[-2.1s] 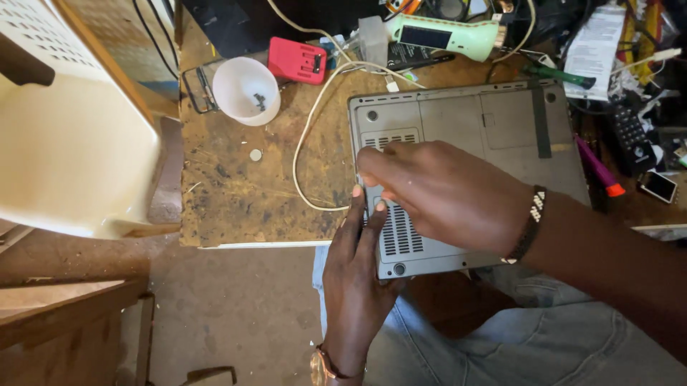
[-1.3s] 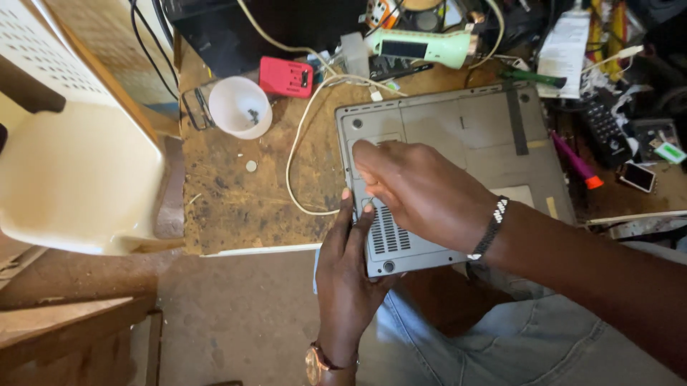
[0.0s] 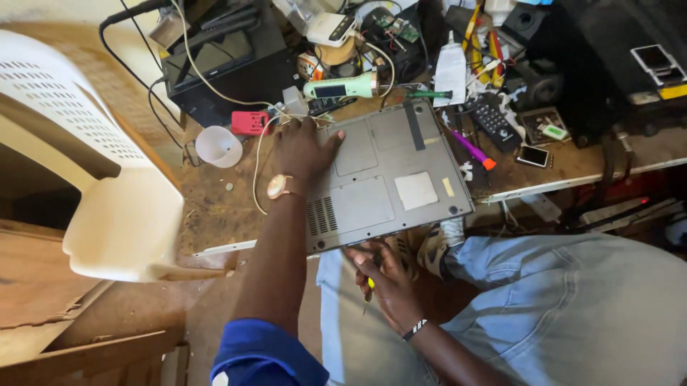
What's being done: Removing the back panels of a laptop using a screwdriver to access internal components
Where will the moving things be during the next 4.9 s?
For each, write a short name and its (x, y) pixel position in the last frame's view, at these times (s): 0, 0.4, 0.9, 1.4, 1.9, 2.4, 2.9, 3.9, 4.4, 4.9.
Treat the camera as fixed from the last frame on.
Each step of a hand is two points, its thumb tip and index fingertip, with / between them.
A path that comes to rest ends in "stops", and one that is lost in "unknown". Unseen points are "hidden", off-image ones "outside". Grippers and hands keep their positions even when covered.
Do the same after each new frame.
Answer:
grey laptop: (378, 177) (382, 193) (380, 204) (354, 204) (362, 171) (343, 170) (342, 163) stops
yellow and black screwdriver: (370, 284) (376, 281) hidden hidden hidden hidden hidden (404, 177) (405, 177) hidden
left hand: (342, 134)/(316, 126) (337, 136)/(309, 159) (307, 172)/(294, 203) (285, 246)/(290, 265) (333, 239)/(338, 249) (335, 232)/(338, 224) (334, 232)/(324, 250) (323, 191)/(337, 175) stops
right hand: (361, 258)/(365, 251) (369, 255)/(378, 253) (402, 235)/(413, 218) (394, 206)/(399, 209) (371, 145)/(401, 141) (350, 135)/(398, 141) (386, 113)/(387, 107) (395, 186)/(393, 184) (398, 186)/(392, 183) (395, 190)/(394, 189)

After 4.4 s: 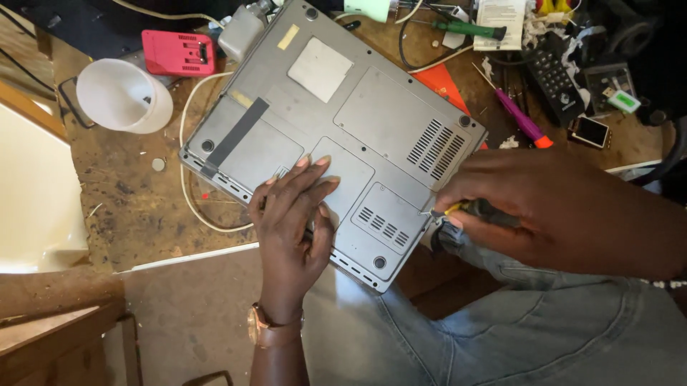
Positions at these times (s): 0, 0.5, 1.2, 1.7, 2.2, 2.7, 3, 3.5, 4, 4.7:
yellow and black screwdriver: (464, 208) hidden hidden (443, 214) (449, 205) (457, 203) (450, 210) (459, 201) (459, 201) (452, 209)
right hand: (456, 225)/(438, 210) (442, 222)/(434, 215) (460, 233)/(427, 243) (450, 221)/(420, 195) (452, 197)/(428, 168) (439, 225)/(426, 191) (470, 215)/(424, 207) (467, 209)/(424, 187) (465, 210)/(426, 194) (454, 228)/(427, 210)

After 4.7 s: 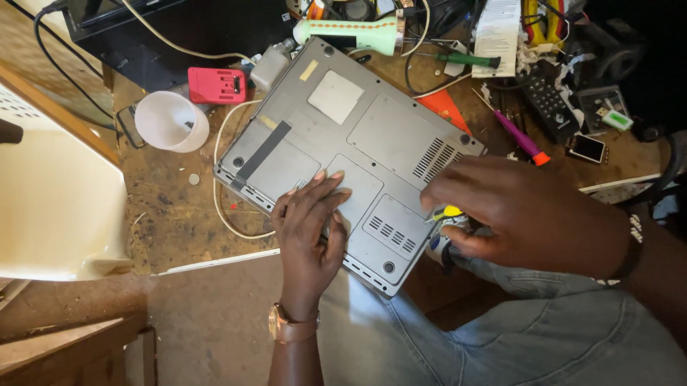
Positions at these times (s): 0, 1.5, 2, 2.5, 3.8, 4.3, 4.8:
yellow and black screwdriver: (452, 211) (471, 217) (523, 175) (484, 198) (401, 194) hidden hidden
left hand: (335, 216)/(352, 199) (439, 225)/(435, 221) (441, 226)/(440, 224) (404, 232)/(401, 204) (347, 240)/(340, 199) stops
right hand: (454, 228)/(429, 212) (473, 230)/(448, 214) (521, 196)/(492, 163) (481, 212)/(455, 190) (432, 212)/(396, 197) (404, 200)/(397, 199) (432, 206)/(404, 220)

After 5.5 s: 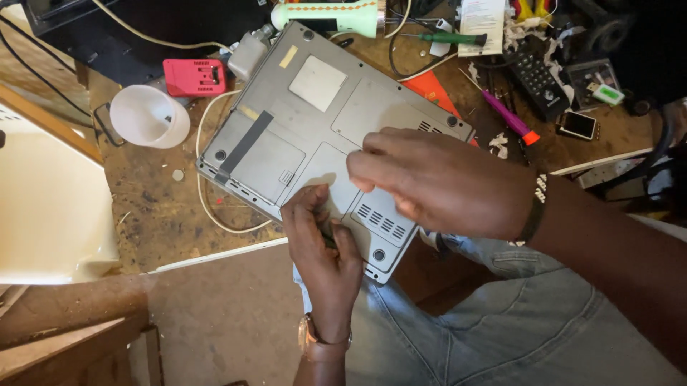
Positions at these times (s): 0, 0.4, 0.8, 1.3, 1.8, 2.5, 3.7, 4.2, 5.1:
yellow and black screwdriver: hidden hidden hidden (388, 182) (392, 177) (397, 170) (470, 137) (503, 153) (501, 148)
small grey vented cover panel: (385, 216) (385, 216) (385, 216) (385, 216) (385, 216) (385, 216) (388, 217) (391, 212) (202, 227)
left hand: (329, 229)/(325, 194) (328, 230)/(325, 194) (330, 229)/(326, 189) (331, 231)/(328, 192) (331, 226)/(328, 192) (343, 220)/(334, 187) (446, 232)/(377, 182) (452, 221)/(384, 184) (253, 212)/(181, 221)
right hand: (407, 189)/(377, 195) (374, 182)/(357, 167) (391, 185)/(387, 177) (380, 194)/(389, 182) (378, 190)/(394, 176) (409, 181)/(373, 167) (469, 157)/(444, 121) (501, 167)/(476, 139) (499, 173)/(477, 130)

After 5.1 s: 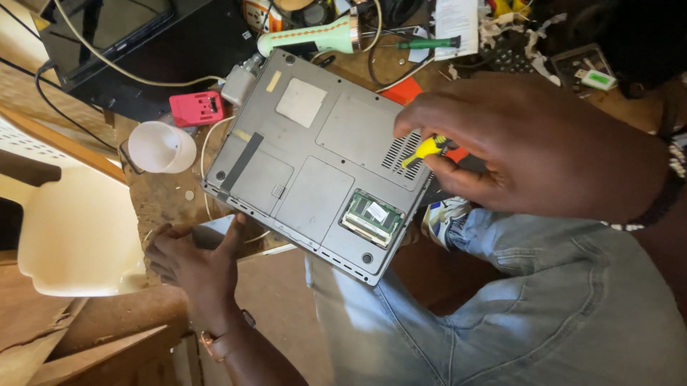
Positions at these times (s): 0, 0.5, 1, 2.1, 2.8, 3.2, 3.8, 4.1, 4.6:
yellow and black screwdriver: (429, 148) (421, 163) (410, 191) hidden hidden hidden hidden hidden hidden
left hand: (243, 221)/(182, 233) (222, 221)/(178, 240) stops
right hand: (434, 171)/(401, 133) (427, 175)/(396, 149) (418, 196)/(391, 180) (457, 223)/(368, 197) (446, 226)/(368, 198) (436, 219)/(364, 197) (424, 217)/(372, 196) (406, 222)/(373, 198) (416, 229)/(372, 212)

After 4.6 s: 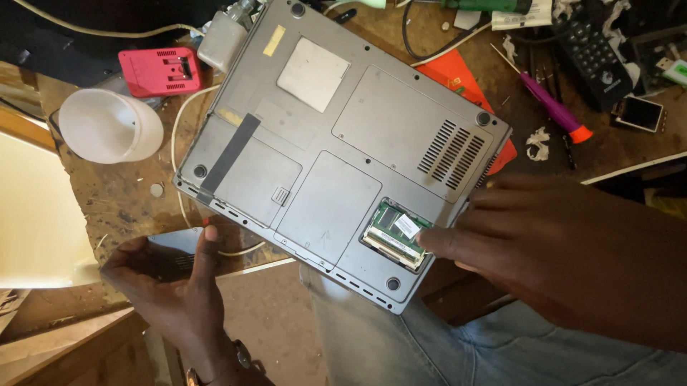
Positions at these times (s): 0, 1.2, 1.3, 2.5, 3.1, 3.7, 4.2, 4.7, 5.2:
yellow and black screwdriver: hidden hidden hidden (461, 228) (428, 222) (427, 224) (431, 227) (511, 189) (491, 226)
small grey vented cover panel: (173, 253) (168, 253) (168, 254) (167, 246) (165, 248) (294, 225) (314, 218) (298, 212) (298, 212)
left hand: (207, 227)/(146, 250) (201, 226)/(141, 249) (200, 225)/(140, 247) (199, 219)/(136, 244) (196, 221)/(132, 246) (333, 228)/(251, 199) (351, 219)/(295, 182) (417, 226)/(402, 209) (416, 226)/(402, 208)
right hand: (480, 266)/(425, 242) (478, 240)/(439, 220) (480, 243)/(417, 213) (434, 234)/(421, 216) (402, 209)/(408, 204) (401, 214)/(407, 207) (406, 216)/(410, 206) (548, 174)/(507, 181) (495, 214)/(480, 217)

